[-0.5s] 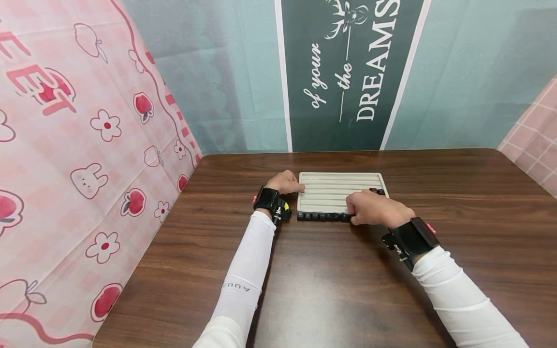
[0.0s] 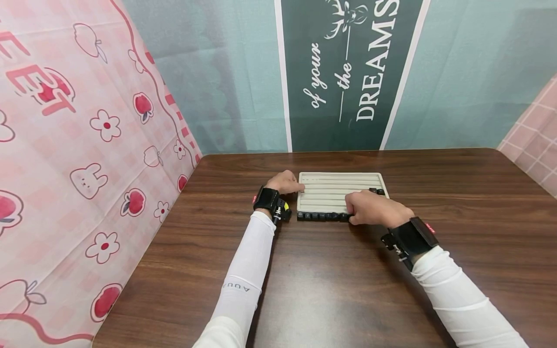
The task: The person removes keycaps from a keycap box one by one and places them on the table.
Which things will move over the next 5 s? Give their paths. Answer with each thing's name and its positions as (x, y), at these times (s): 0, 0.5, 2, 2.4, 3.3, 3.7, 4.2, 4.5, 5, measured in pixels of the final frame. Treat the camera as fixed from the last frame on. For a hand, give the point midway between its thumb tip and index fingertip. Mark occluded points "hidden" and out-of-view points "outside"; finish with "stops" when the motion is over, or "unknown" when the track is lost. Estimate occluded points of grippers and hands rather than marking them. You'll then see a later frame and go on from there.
black keycap: (372, 190) hidden (371, 191) (372, 190) (372, 191) (370, 191) (369, 191) (365, 197) (359, 210)
right hand: (362, 218) (363, 204) (383, 190) (382, 189) (381, 193) (380, 192) (378, 193) (375, 200) (373, 211)

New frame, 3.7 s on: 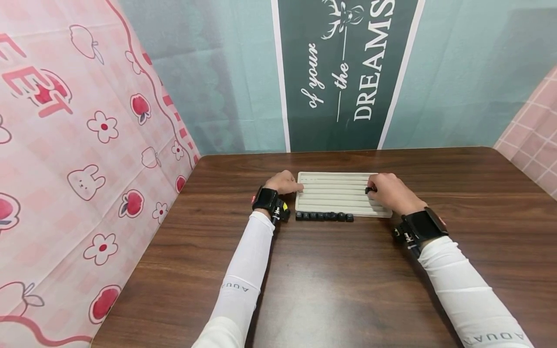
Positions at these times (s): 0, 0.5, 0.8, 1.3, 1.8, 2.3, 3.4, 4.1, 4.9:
black keycap: (368, 190) (366, 190) (362, 196) (357, 209) (357, 216) stops
right hand: (378, 192) (376, 192) (372, 200) (371, 210) (372, 214) (371, 216) (370, 205) (386, 184) (386, 190)

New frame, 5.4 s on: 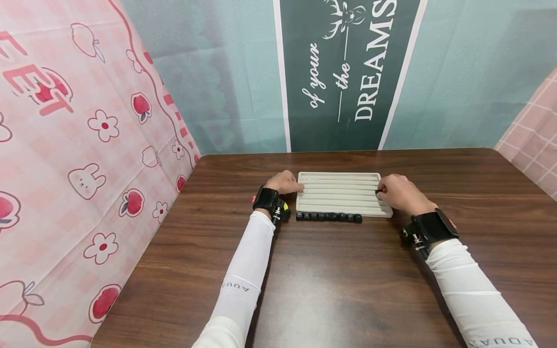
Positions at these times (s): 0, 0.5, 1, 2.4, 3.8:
black keycap: (378, 191) (378, 193) (377, 192) (365, 211) (364, 218)
right hand: (386, 194) (386, 194) (385, 194) (376, 215) (376, 220)

